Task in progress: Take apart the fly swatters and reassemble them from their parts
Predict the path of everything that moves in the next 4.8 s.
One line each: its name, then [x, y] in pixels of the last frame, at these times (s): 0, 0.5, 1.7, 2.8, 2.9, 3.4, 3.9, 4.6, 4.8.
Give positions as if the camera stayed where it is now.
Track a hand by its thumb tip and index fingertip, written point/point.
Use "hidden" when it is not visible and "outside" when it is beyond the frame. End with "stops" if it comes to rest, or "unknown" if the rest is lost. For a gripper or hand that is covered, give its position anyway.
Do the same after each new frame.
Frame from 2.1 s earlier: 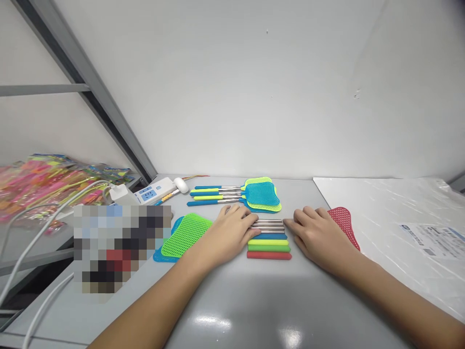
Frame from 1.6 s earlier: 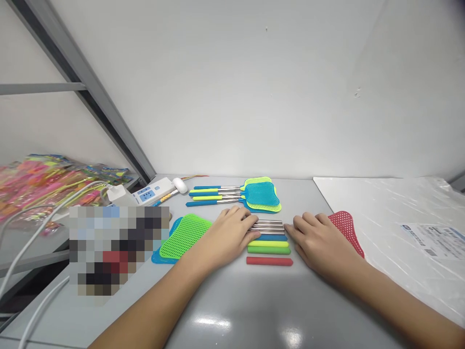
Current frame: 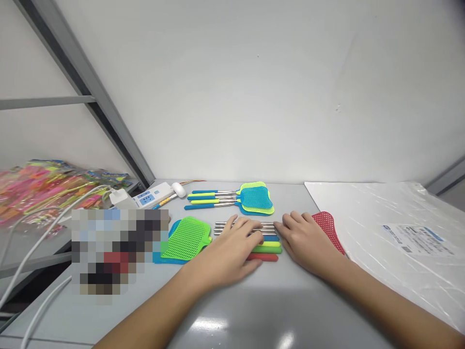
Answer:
red swatter head: [325, 230] [332, 221] [180, 236] [180, 242] stops
blue swatter head: [255, 198] [255, 198] [255, 198] [266, 182] [277, 179] [326, 206] [342, 201] [322, 209] [320, 209]
blue handle grip: [201, 198] [201, 198] [201, 198] [214, 186] [215, 185] [250, 224] [268, 221] [265, 241] [264, 241]
metal telescopic rod: [226, 197] [226, 197] [226, 197] [237, 187] [238, 186] [274, 222] [295, 214] [286, 229] [284, 229]
left hand: [261, 258]/[263, 250] [273, 268]/[272, 241] [167, 238]/[166, 219] [218, 206]/[220, 193] [213, 201]/[210, 184] [240, 228]/[233, 231] [250, 261]/[256, 216] [239, 263]/[251, 214] [240, 262]/[252, 214]
right hand: [284, 232]/[280, 230] [293, 227]/[284, 225] [196, 260]/[202, 262] [234, 190]/[238, 193] [244, 187]/[247, 189] [279, 221]/[279, 222] [283, 225]/[295, 222] [280, 254]/[295, 237] [278, 255]/[293, 237]

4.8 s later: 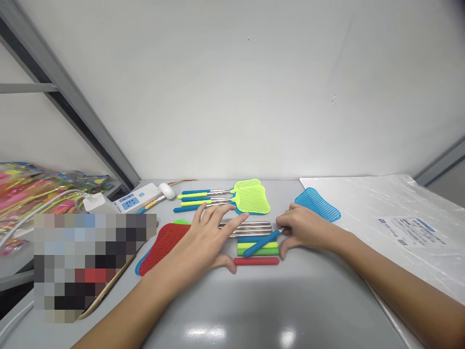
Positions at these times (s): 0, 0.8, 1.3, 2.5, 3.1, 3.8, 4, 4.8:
blue swatter head: [318, 206] [327, 208] [386, 251] [386, 227] [370, 225] [364, 234] [365, 234] [288, 247]
blue handle grip: [261, 243] [258, 229] [274, 282] [267, 287] [262, 267] [263, 268] [262, 269] [256, 270]
metal telescopic rod: [282, 229] hidden hidden [299, 257] [294, 244] [287, 248] [287, 249] [212, 341]
left hand: [236, 267]/[247, 215] [253, 242]/[253, 228] [274, 297]/[264, 299] [257, 297]/[265, 291] [245, 273]/[249, 258] [245, 275]/[246, 259] [247, 276]/[246, 255] [218, 347]/outside
right hand: [277, 257]/[292, 236] [270, 227]/[280, 231] [301, 272]/[298, 290] [313, 249]/[310, 246] [308, 239]/[305, 241] [300, 245]/[297, 245] [299, 247]/[295, 244] [303, 260]/[302, 228]

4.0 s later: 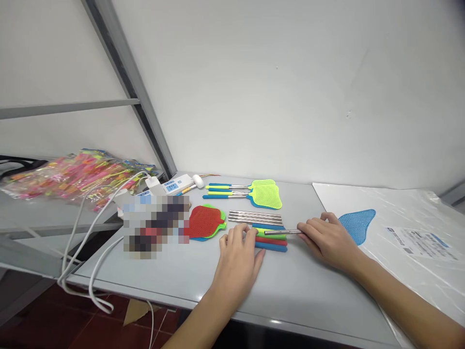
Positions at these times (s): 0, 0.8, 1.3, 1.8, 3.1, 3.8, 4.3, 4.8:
blue swatter head: [356, 225] [292, 209] [259, 184] [222, 206] [194, 221] [196, 221] [198, 217] [198, 217]
metal telescopic rod: [292, 232] [249, 250] [305, 273] [264, 226] [246, 227] [258, 222] [301, 218] [275, 211]
left hand: [258, 248]/[258, 233] [239, 273]/[235, 288] [245, 253]/[247, 261] [204, 216]/[207, 222] [185, 222]/[188, 229] [189, 235]/[192, 230] [232, 227]/[237, 232] [241, 195]/[243, 204]
right hand: [302, 233]/[299, 232] [301, 231]/[301, 204] [277, 227]/[271, 246] [258, 242]/[262, 257] [218, 230]/[214, 229] [223, 235]/[233, 233] [262, 224]/[276, 231] [257, 205]/[249, 208]

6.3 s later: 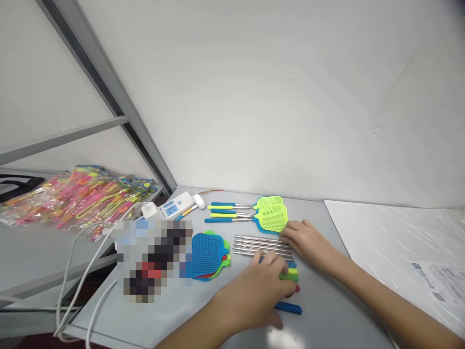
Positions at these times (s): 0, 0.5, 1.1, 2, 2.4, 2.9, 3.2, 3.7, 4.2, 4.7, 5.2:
blue handle grip: [284, 307] [283, 292] stops
yellow-green swatter head: [272, 217] [272, 217] [278, 211] outside outside [445, 326] [452, 338] outside [429, 295] [393, 257] [432, 242]
yellow-green handle grip: [222, 215] [222, 215] [224, 218] [309, 330] [327, 347] outside outside [324, 348] [319, 282] [302, 327] [292, 321]
metal telescopic rod: [246, 215] [246, 215] [244, 218] [337, 345] hidden hidden hidden hidden hidden [327, 303] [340, 270]
left hand: [287, 333]/[293, 297] [283, 296]/[287, 282] [286, 312]/[288, 285] [296, 347]/[287, 331] outside outside outside outside [320, 306]/[314, 304] [333, 341]/outside outside
right hand: [285, 235]/[285, 242] [273, 226]/[274, 231] [244, 219]/[249, 221] outside/[331, 343] outside outside outside outside [343, 296]/[345, 305] [332, 309]/[339, 312] [367, 267]/[368, 273]

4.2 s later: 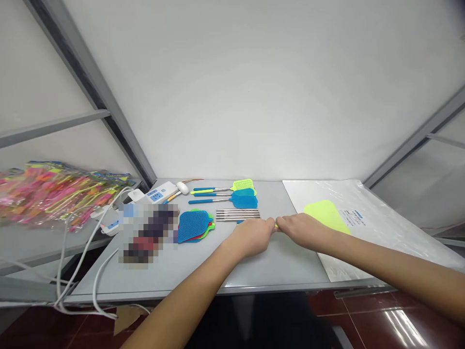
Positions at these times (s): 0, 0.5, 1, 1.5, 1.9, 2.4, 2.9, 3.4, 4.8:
yellow-green swatter head: [326, 217] [310, 200] [328, 190] [342, 224] [320, 235] [309, 228] [314, 225] [313, 232] [210, 231]
yellow-green handle grip: [275, 227] [261, 244] [257, 245] [252, 253] [253, 241] [252, 238] [252, 239] [248, 243] [248, 243]
metal telescopic rod: hidden [277, 232] [286, 216] [292, 236] [275, 255] [266, 247] [269, 250] [264, 254] [267, 240]
left hand: [272, 231]/[270, 234] [273, 234]/[264, 250] [263, 249]/[258, 261] [248, 254]/[250, 254] [244, 243]/[247, 242] [244, 240]/[242, 232] [240, 241]/[239, 232] [257, 260]/[261, 257] [200, 232]/[200, 252]
right hand: [285, 226]/[287, 231] [277, 229]/[282, 232] [296, 206]/[298, 211] [300, 232]/[301, 237] [281, 247]/[286, 255] [277, 238]/[275, 243] [274, 240]/[278, 245] [269, 248]/[270, 253] [246, 235]/[239, 235]

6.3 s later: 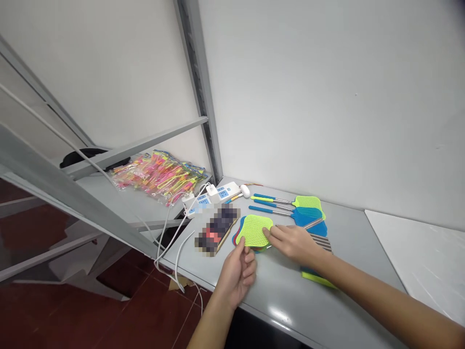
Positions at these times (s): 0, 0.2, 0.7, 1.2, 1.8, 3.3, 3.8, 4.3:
metal telescopic rod: [302, 230] [294, 227] [322, 238] [335, 240] [301, 222] stops
blue fly swatter: [290, 215] [290, 215] [290, 215] [290, 215] [290, 215] [300, 204] [375, 244] [396, 262]
left hand: [247, 237]/[248, 253] [235, 239]/[233, 259] [243, 240]/[245, 255] [305, 239]/[305, 245] [318, 262]/[320, 260] [337, 295]/[326, 247] [331, 280]/[325, 244] [330, 271]/[324, 234]
right hand: [274, 237]/[266, 233] [269, 234]/[261, 230] [287, 250]/[297, 245] [328, 239]/[328, 240] [291, 219]/[287, 219] [294, 202]/[295, 205] [366, 240]/[362, 239] [386, 259]/[379, 256]

